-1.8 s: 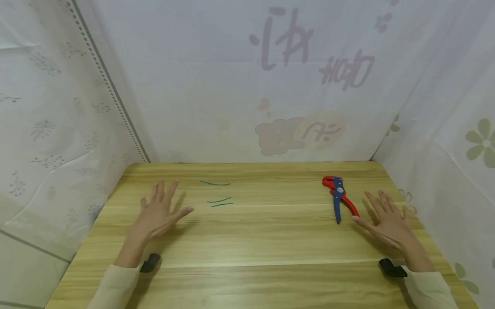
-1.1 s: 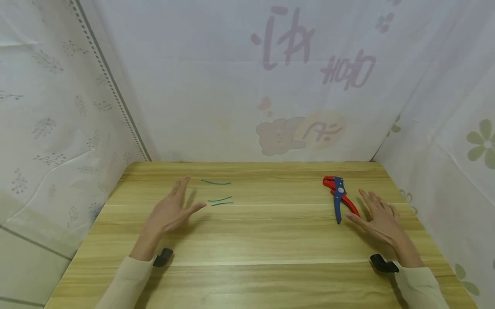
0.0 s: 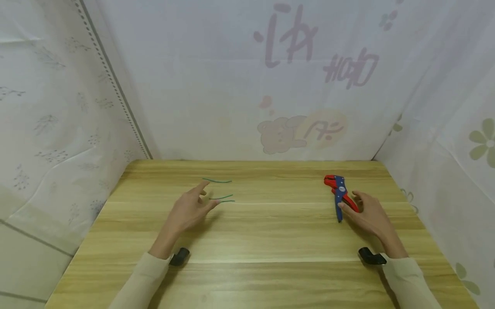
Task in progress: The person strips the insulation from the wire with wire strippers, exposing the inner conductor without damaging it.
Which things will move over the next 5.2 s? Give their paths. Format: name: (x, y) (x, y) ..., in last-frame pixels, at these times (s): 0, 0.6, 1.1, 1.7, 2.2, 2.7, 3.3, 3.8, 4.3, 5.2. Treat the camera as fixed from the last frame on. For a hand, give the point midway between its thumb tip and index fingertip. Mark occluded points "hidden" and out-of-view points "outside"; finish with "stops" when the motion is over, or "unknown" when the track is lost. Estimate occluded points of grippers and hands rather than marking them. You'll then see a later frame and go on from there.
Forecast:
red and blue wire stripper: (340, 191) (341, 191) (341, 191) (340, 192) (339, 192) (337, 191) (331, 193) (326, 195) (320, 196) (309, 200)
short green wire: (224, 202) (224, 202) (224, 202) (225, 205) (224, 205) (226, 206) (229, 202) (232, 199) (233, 197) (243, 195)
left hand: (208, 192) (217, 200) (218, 204) (215, 208) (215, 208) (217, 209) (222, 206) (225, 203) (227, 200) (236, 198)
right hand: (343, 199) (339, 198) (337, 198) (335, 201) (333, 201) (331, 198) (316, 199) (312, 202) (305, 203) (293, 208)

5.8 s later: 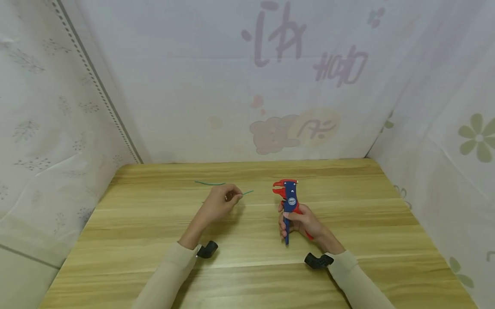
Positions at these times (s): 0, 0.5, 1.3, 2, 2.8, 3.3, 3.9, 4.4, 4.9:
red and blue wire stripper: (292, 204) (285, 206) (281, 209) stops
short green wire: (242, 195) (245, 195) (250, 197) stops
left hand: (236, 198) (239, 198) (243, 200) (246, 202) stops
right hand: (277, 214) (270, 216) (267, 220) stops

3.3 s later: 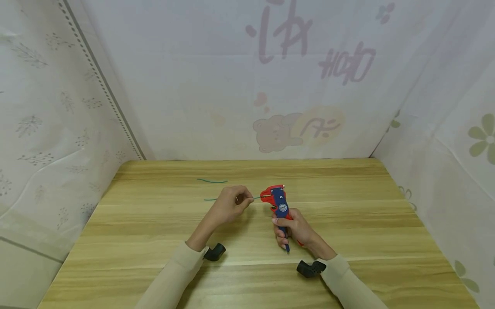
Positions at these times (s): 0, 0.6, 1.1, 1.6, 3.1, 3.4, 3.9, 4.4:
red and blue wire stripper: (283, 210) (282, 211) (283, 210) (282, 211) (293, 203) (298, 201) (303, 198) (312, 195)
short green wire: (255, 198) (255, 198) (255, 199) (254, 199) (236, 198) (233, 199) (224, 201) (218, 204)
left hand: (248, 203) (248, 202) (248, 204) (248, 204) (230, 202) (226, 205) (217, 206) (211, 209)
right hand: (269, 223) (268, 224) (268, 224) (268, 223) (277, 216) (282, 212) (288, 209) (297, 204)

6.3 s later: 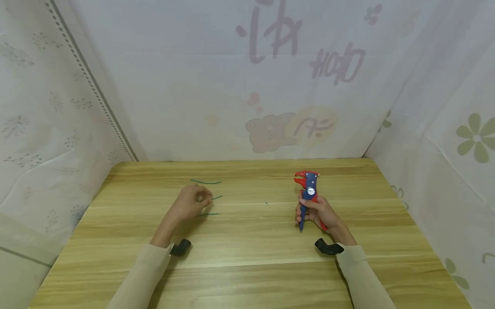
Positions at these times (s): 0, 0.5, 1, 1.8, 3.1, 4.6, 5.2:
red and blue wire stripper: (310, 193) (311, 194) (309, 194) (305, 195) (290, 200) (279, 207) (278, 209)
short green wire: (213, 198) (211, 201) (212, 201) (218, 193) (232, 192) (246, 196) (250, 198)
left hand: (205, 201) (202, 203) (202, 204) (210, 197) (226, 196) (240, 200) (243, 202)
right hand: (294, 202) (295, 202) (295, 203) (290, 204) (276, 212) (265, 221) (264, 222)

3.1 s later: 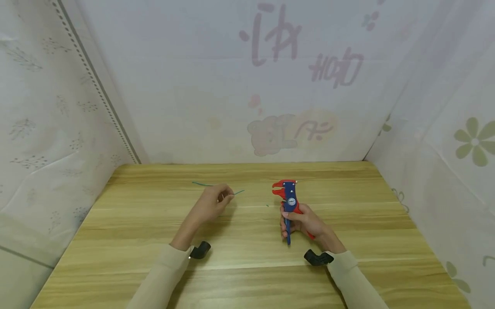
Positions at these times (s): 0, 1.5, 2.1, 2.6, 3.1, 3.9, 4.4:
red and blue wire stripper: (292, 204) (280, 211) (279, 213) (279, 212) (279, 212) (282, 210) (288, 206)
short green wire: (234, 195) (248, 200) (251, 201) (252, 201) (252, 201) (245, 197) (239, 197)
left hand: (228, 199) (242, 203) (244, 205) (245, 205) (245, 205) (238, 202) (232, 201)
right hand: (277, 216) (267, 224) (265, 225) (266, 227) (266, 226) (267, 222) (272, 217)

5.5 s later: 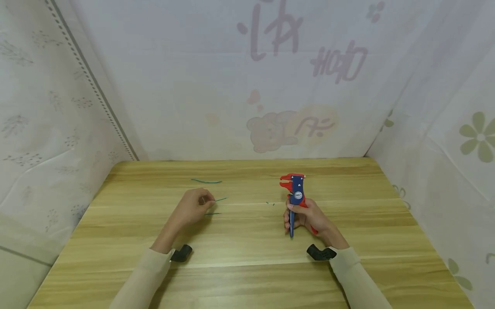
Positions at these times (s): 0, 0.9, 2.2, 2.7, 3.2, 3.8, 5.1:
short green wire: (216, 201) (209, 206) stops
curved green wire: (207, 182) (207, 182) (207, 182) (207, 182) (212, 184) (212, 185) (217, 186)
left hand: (209, 205) (199, 209) (206, 193) (208, 185) (205, 184) (201, 188) (208, 189)

